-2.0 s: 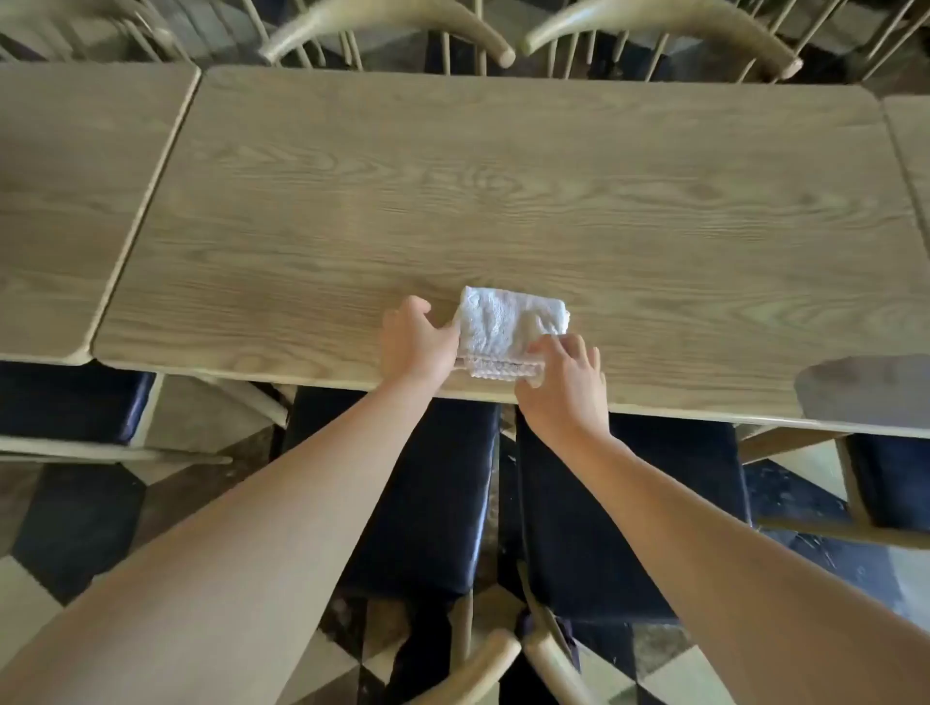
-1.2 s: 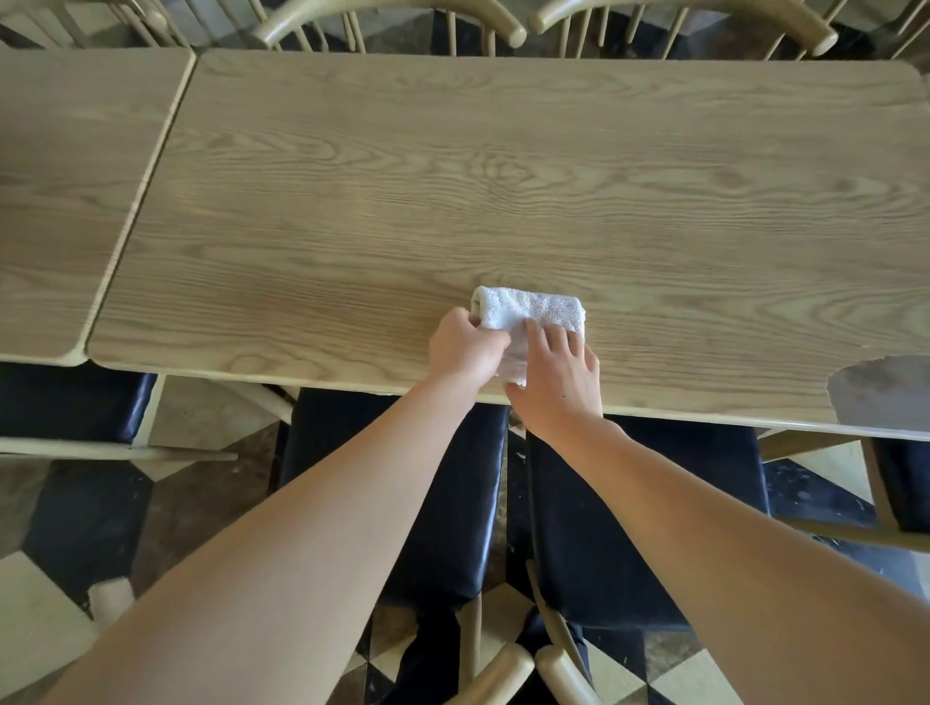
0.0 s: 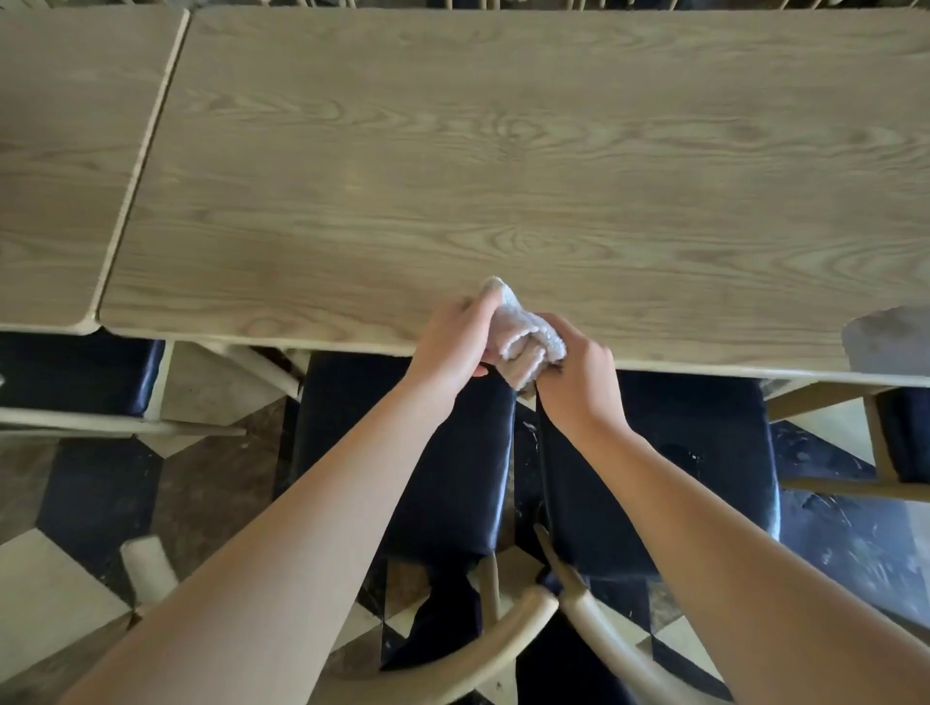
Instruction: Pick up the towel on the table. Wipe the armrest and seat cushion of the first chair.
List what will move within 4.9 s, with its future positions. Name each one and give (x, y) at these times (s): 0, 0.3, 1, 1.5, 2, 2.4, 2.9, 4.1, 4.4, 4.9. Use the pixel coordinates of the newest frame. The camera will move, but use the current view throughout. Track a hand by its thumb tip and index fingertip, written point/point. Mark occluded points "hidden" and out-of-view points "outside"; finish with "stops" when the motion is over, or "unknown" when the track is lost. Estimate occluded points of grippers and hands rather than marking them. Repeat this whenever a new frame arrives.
white towel: (520, 336) (493, 499) (393, 702) outside (284, 688) (436, 659) (351, 704) (355, 703) outside (212, 647)
wooden chair with black seat: (414, 465) (414, 465) (405, 466) (404, 459) (394, 459) (408, 456) (403, 461) (417, 461) (422, 462) (418, 472)
left hand: (497, 294)/(510, 315) (458, 512)/(436, 464) outside/(295, 683) (225, 657)/(245, 612) (214, 624)/(229, 622) (264, 629)/(266, 641) (279, 642)/(279, 645) (279, 642)/(277, 646) (208, 576)/(217, 539) (176, 573)/(202, 541)
right hand: (549, 367)/(520, 337) (511, 523)/(490, 515) outside/(393, 653) outside/(313, 682) outside/(254, 676) (400, 692)/(422, 671) outside/(315, 696) outside/(331, 688) outside/(383, 692) (161, 657)/(191, 627)

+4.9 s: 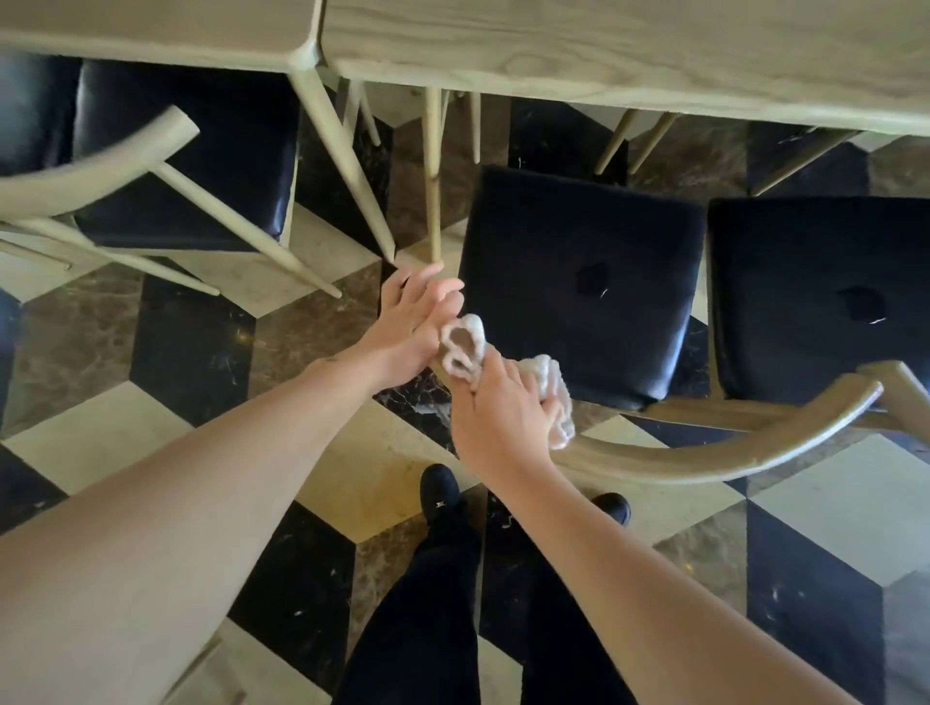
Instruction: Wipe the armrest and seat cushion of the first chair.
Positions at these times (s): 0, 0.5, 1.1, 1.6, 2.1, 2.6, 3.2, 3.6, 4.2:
white towel: (506, 375) (537, 406) (484, 380) (549, 424) (728, 440) (699, 454) (808, 390) (688, 437) (473, 325)
wooden chair with black seat: (578, 298) (558, 286) (552, 289) (559, 297) (635, 337) (658, 338) (675, 307) (634, 279) (620, 250)
left hand: (446, 310)/(448, 294) (397, 221)/(407, 227) (425, 218)/(448, 239) (455, 350)/(458, 306) (540, 380)/(519, 359) (586, 417)/(560, 406) (515, 384)/(493, 354) (459, 332)/(445, 297) (410, 268)/(424, 267)
right hand: (463, 376)/(469, 362) (517, 440)/(494, 381) (478, 457)/(439, 389) (543, 498)/(486, 432) (764, 507)/(693, 462) (680, 520)/(653, 453) (804, 421)/(752, 385) (700, 467)/(643, 436) (478, 346)/(451, 319)

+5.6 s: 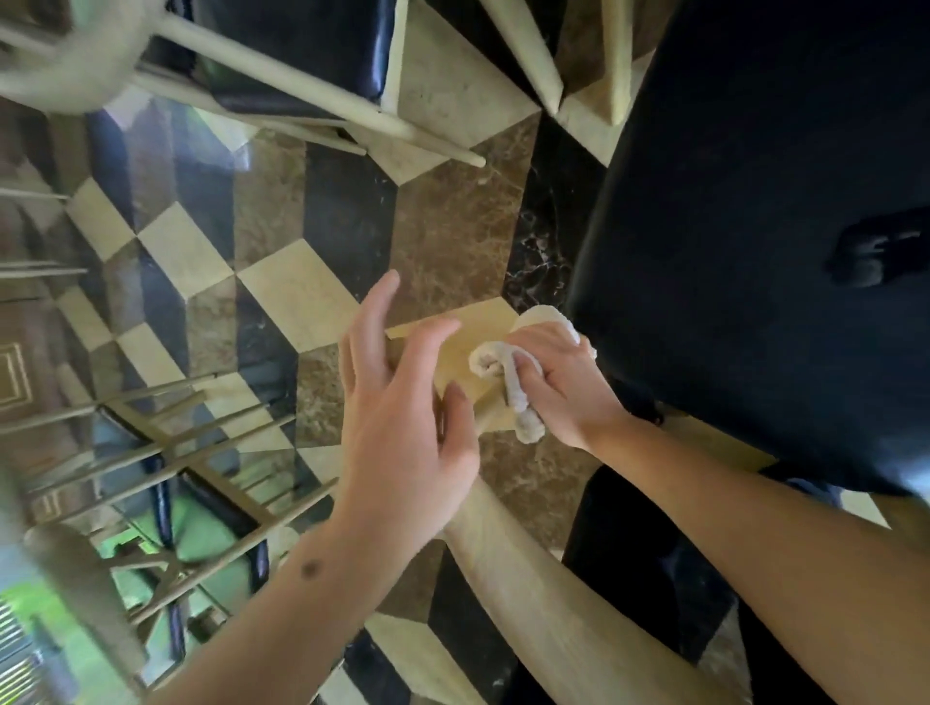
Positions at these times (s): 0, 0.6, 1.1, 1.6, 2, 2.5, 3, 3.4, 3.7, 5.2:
white towel: (523, 366) (506, 350) (485, 360) (539, 343) (492, 367) (495, 353) (505, 337) (711, 414) outside outside
wooden chair with black seat: (792, 269) (764, 281) (802, 262) (862, 271) (819, 231) (833, 238) (822, 253) (752, 289) (871, 300) (923, 292)
left hand: (449, 386)/(459, 327) (420, 403)/(440, 351) (448, 361)/(464, 296) (463, 365)/(478, 287) (435, 315)/(450, 266) (417, 328)/(443, 271) (472, 304)/(482, 278) (639, 514)/(612, 446) outside/(794, 644) outside
right hand: (517, 349)/(492, 363) (516, 334)/(500, 358) (482, 352)/(468, 395) (554, 313)/(544, 336) (487, 325)/(474, 354) (504, 320)/(488, 336) (523, 312)/(507, 337) (761, 342)/(758, 388) outside outside

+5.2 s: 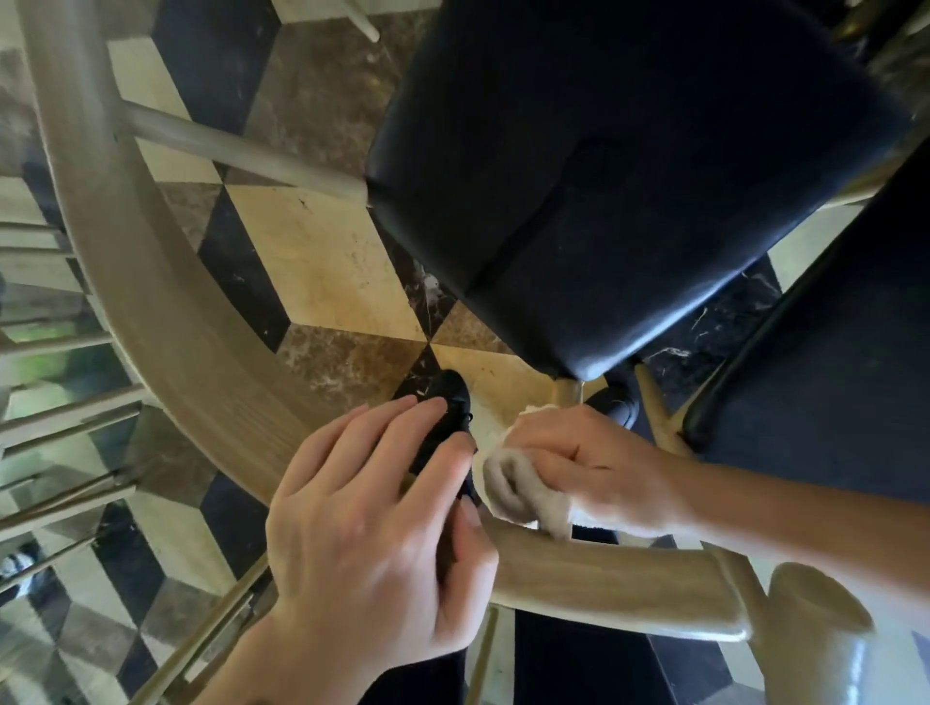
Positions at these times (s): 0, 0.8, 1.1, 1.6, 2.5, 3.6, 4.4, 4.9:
white towel: (526, 477) (521, 493) (550, 423) (654, 197) (728, 72) (738, 152) (824, 116) outside
wooden chair with black seat: (589, 189) (603, 179) (595, 172) (554, 126) stops
left hand: (464, 483)/(461, 447) (467, 486)/(465, 450) (471, 486)/(469, 458) (207, 221)/(196, 173) (476, 77)/(508, 16) (509, 119)/(544, 38) (488, 110)/outside (474, 112)/outside
right hand: (505, 444)/(538, 487) (491, 463)/(547, 491) (529, 391)/(552, 417) (702, 141)/(665, 184) (664, 96)/(731, 21) (691, 185)/(756, 127) (748, 170)/(818, 108) outside

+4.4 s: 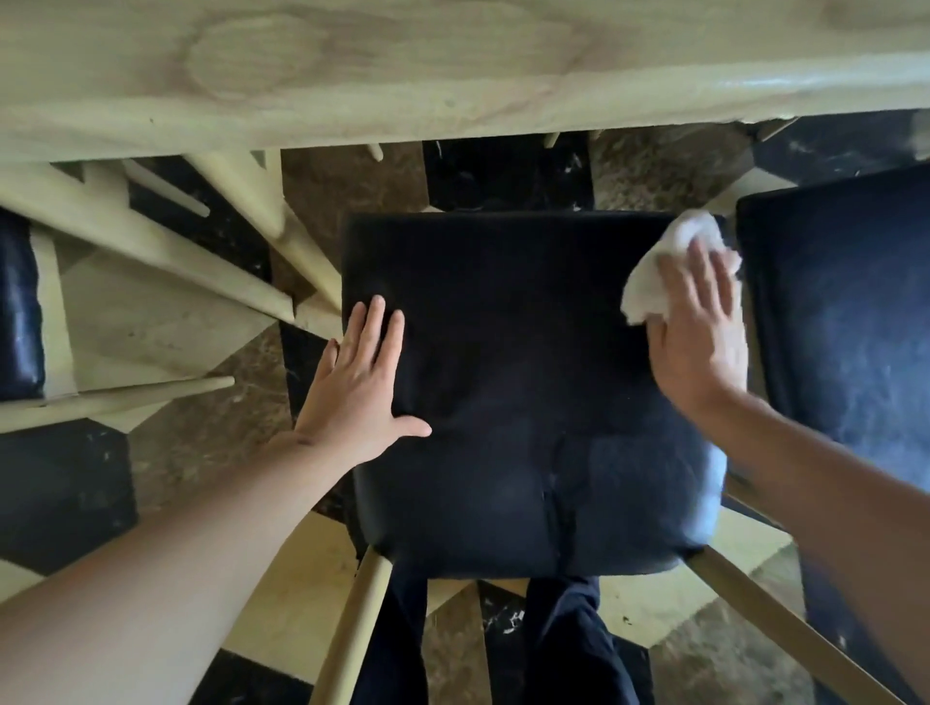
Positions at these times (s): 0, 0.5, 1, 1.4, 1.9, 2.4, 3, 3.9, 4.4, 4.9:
white towel: (676, 269) (376, 242) (651, 258) (590, 311) (422, 457) (359, 236) (405, 512) (573, 466) (651, 388) (696, 414)
left hand: (434, 422)/(393, 306) (423, 432)/(371, 309) (416, 424)/(370, 305) (430, 447)/(372, 343) (338, 423)/(326, 340) (329, 382)/(306, 343) (309, 323)/(328, 317) (478, 410)/(466, 341) (506, 463)/(484, 358) (522, 453)/(499, 341)
right hand: (660, 325)/(666, 265) (368, 273)/(348, 235) (652, 321)/(641, 263) (568, 367)/(560, 309) (449, 509)/(394, 477) (363, 273)/(334, 229) (443, 543)/(407, 548) (642, 489)/(573, 494) (668, 445)/(634, 398) (703, 441)/(696, 387)

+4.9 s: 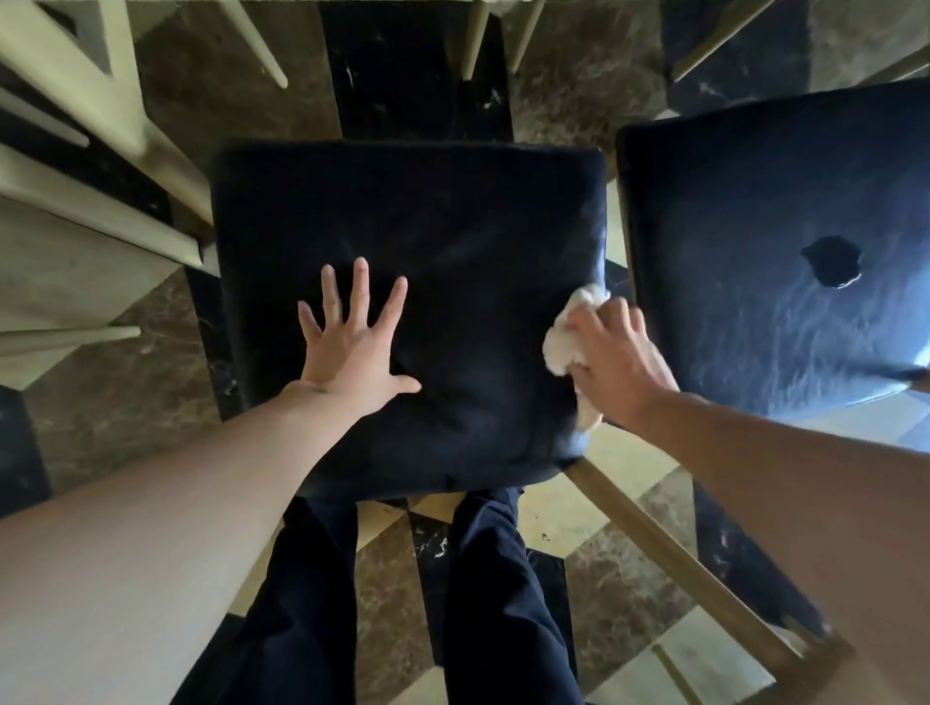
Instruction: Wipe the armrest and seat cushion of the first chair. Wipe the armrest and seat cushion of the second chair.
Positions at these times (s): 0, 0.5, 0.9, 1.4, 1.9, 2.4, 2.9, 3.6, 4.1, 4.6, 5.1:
white towel: (577, 342) (573, 343) (550, 443) (338, 340) (279, 443) (459, 464) (551, 376) (577, 240) (548, 379) (884, 315) outside
left hand: (423, 383)/(396, 276) (415, 396)/(394, 292) (335, 371)/(356, 284) (215, 309)/(271, 263) (261, 332)/(265, 284) (287, 354)/(274, 285) (410, 390)/(421, 311) (457, 393)/(460, 300) (452, 383)/(452, 294) (736, 316)/(710, 268) outside
right hand: (581, 365)/(578, 317) (558, 362)/(584, 311) (534, 462)/(546, 419) (336, 400)/(302, 364) (297, 488)/(251, 488) (498, 505)/(471, 517) (587, 406)/(581, 416) (580, 283)/(562, 280) (580, 397)/(554, 396) (889, 325)/(875, 309) outside

